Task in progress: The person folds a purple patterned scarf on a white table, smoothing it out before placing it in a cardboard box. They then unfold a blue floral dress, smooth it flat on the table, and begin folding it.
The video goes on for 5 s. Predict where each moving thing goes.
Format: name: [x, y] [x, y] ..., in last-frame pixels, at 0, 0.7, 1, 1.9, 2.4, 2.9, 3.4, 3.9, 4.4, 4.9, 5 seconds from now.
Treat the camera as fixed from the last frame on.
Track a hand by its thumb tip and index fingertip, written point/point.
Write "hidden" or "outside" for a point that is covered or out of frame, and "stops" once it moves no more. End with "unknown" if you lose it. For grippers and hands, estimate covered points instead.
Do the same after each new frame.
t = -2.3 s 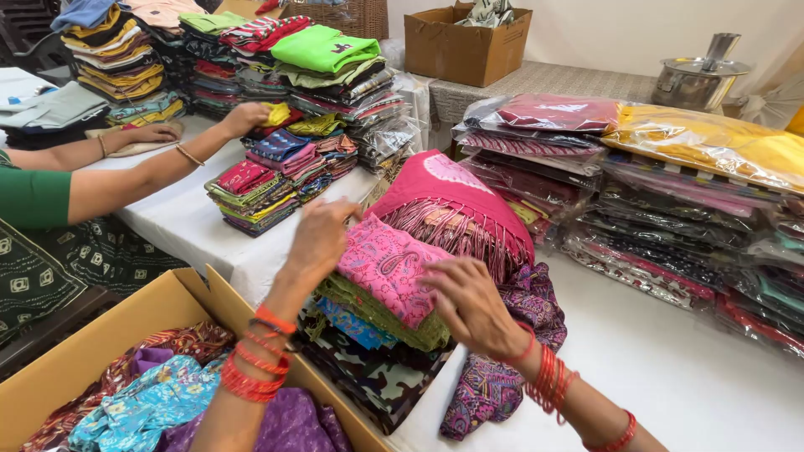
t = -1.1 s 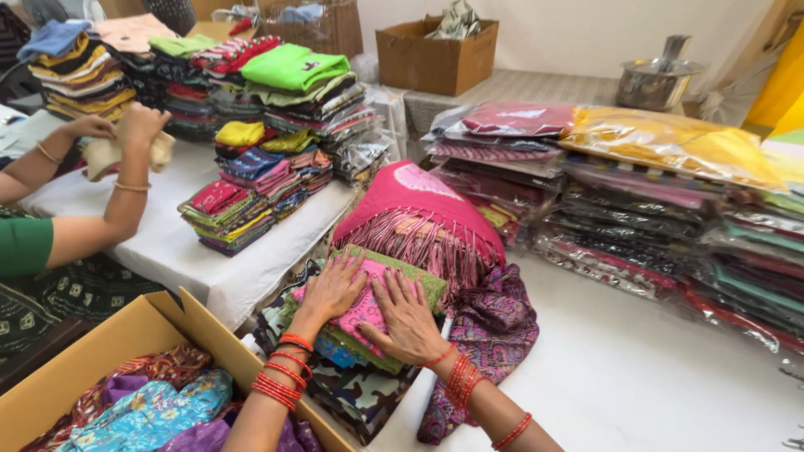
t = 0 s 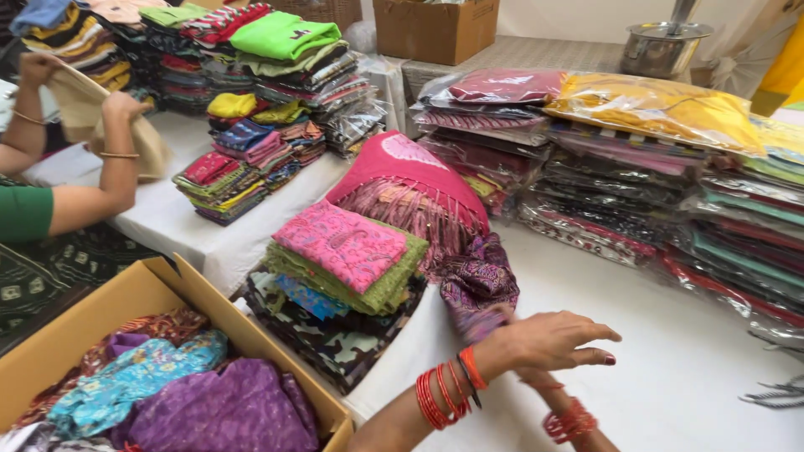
purple patterned scarf: [480, 286] [638, 378] [608, 388] [606, 382] [624, 375] [631, 363] [604, 366] [585, 383] [577, 373] [601, 374] [607, 353]
left hand: [609, 364]/[615, 339] [603, 373]/[600, 364] [604, 310]/[607, 325] [528, 300]/[522, 303] [540, 280]/[521, 261] [547, 306]/[542, 278] [523, 297]/[535, 272] [518, 301]/[502, 283] [519, 280]/[515, 271] [517, 278]/[528, 268] [526, 247]/[528, 245]
right hand: [506, 332]/[504, 316] [749, 375]/[716, 354] [725, 386]/[719, 365] [745, 406]/[748, 393] [776, 409]/[787, 401] [630, 390]/[629, 381] [754, 372]/[743, 360] [681, 345]/[686, 320] [668, 356]/[666, 343] [757, 359]/[760, 339] [758, 346]/[766, 330]

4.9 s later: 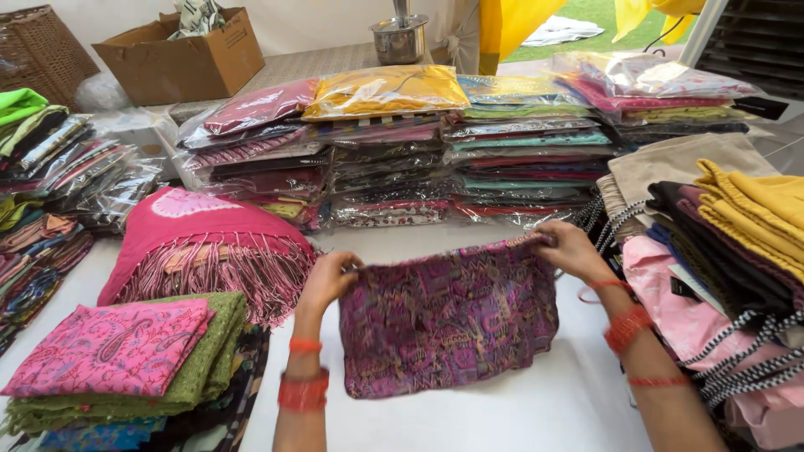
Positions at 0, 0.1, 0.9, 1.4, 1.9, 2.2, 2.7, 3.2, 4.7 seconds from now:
purple patterned scarf: [450, 318] [448, 297] [448, 303] [448, 302] [452, 317] [461, 355] [458, 352] [458, 352] [466, 350]
left hand: [353, 275]/[358, 262] [349, 243]/[350, 240] [335, 345]/[342, 322] [348, 348]/[342, 350] [336, 366]/[332, 358] [342, 426]/[343, 415] [408, 331]/[410, 313] [452, 338]/[430, 305] [369, 306]/[366, 302]
right hand: [531, 248]/[528, 233] [529, 238]/[529, 224] [577, 335]/[572, 321] [553, 338]/[563, 337] [583, 354]/[586, 354] [602, 397]/[607, 394] [494, 350]/[486, 318] [467, 320]/[472, 290] [545, 283]/[554, 273]

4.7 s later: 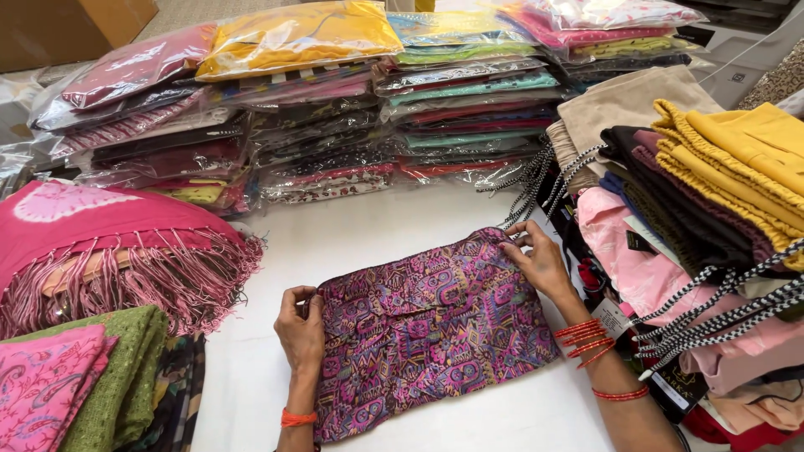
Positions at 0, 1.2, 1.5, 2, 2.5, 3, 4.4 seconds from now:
purple patterned scarf: [430, 330] [424, 335] [421, 344] [422, 365] [434, 374] [440, 377] [433, 320]
left hand: [319, 296]/[315, 292] [317, 295]/[310, 294] [341, 319]/[341, 318] outside [319, 428]/[294, 440] [312, 412]/[308, 415] [303, 290]/[299, 283]
right hand: [503, 246]/[511, 233] [457, 293]/[451, 263] [458, 296]/[465, 246] [532, 366]/[519, 358] [550, 346]/[565, 328] [561, 340]/[563, 342] [523, 223]/[526, 220]

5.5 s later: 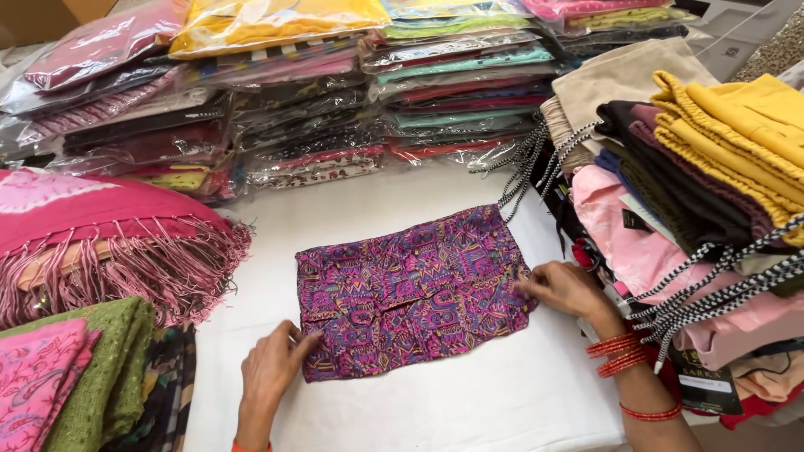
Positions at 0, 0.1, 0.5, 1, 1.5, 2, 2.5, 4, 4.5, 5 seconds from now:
purple patterned scarf: [412, 295] [412, 293] [414, 291] [424, 288] [418, 287] [413, 289] [416, 289] [408, 276] [393, 263] [406, 332]
left hand: [317, 334]/[296, 341] [327, 347]/[304, 355] [309, 341]/[301, 348] [318, 338]/[306, 337] [333, 360]/[305, 325] [326, 339]/[321, 323] [325, 349]/[297, 334] [239, 242]/[244, 235] [256, 309]/[256, 302] [300, 421]/[299, 415]
right hand: [518, 280]/[534, 289] [512, 298]/[536, 301] [520, 271]/[526, 271] [527, 278]/[537, 268] [529, 282]/[530, 267] [526, 289]/[527, 275] [523, 296]/[537, 283] [522, 187]/[519, 178] [528, 235]/[520, 226] [529, 336]/[520, 327]

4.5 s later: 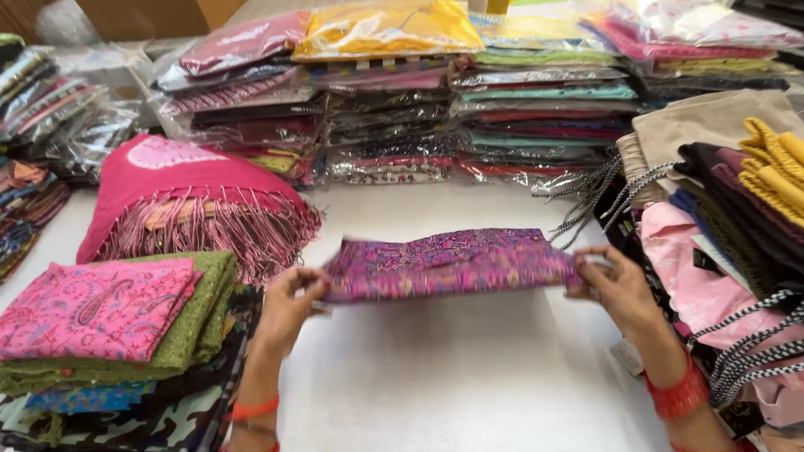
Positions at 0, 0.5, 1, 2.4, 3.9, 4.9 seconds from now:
purple patterned scarf: [448, 266] [449, 335] [450, 335] [450, 335] [460, 335] [460, 329]
left hand: [323, 283]/[323, 277] [342, 393]/[341, 388] [431, 281]/[429, 269] [390, 323]/[382, 329] [338, 281]/[335, 283] [331, 342]/[324, 345]
right hand: [587, 261]/[579, 252] [573, 361]/[565, 352] [446, 306]/[440, 282] [440, 303]/[424, 277] [366, 309]/[359, 272] [366, 309]/[359, 272]

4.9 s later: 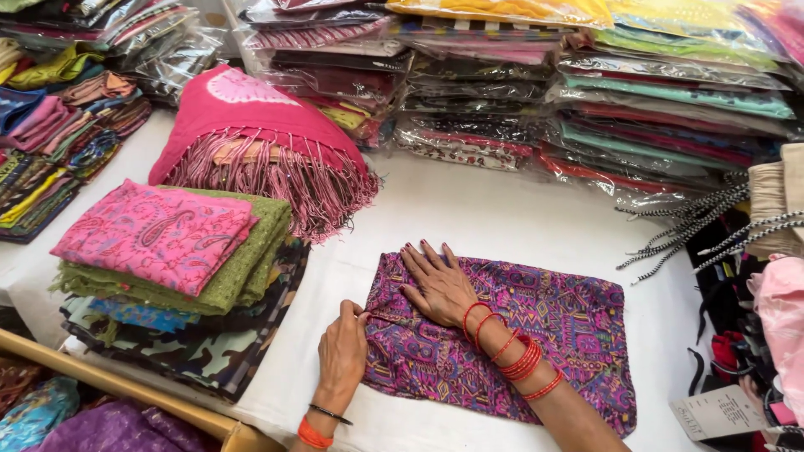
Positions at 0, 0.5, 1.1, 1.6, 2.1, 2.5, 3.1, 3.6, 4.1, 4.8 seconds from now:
left hand: [362, 313]/[354, 314] [357, 321]/[359, 309] [423, 284]/[401, 259] [412, 282]/[405, 257] [408, 286]/[401, 258] [395, 283]/[396, 251] [476, 353]/[464, 302] [409, 335]/[389, 287] [461, 328]/[434, 269] [410, 267]/[405, 237]
right hand: [403, 289]/[404, 249] [402, 290]/[402, 251] [407, 289]/[405, 245] [419, 289]/[415, 253] [568, 307]/[587, 274] [570, 308]/[590, 274] [462, 352]/[465, 308] [583, 364]/[601, 321] [534, 346]/[552, 303] [590, 295]/[613, 265]

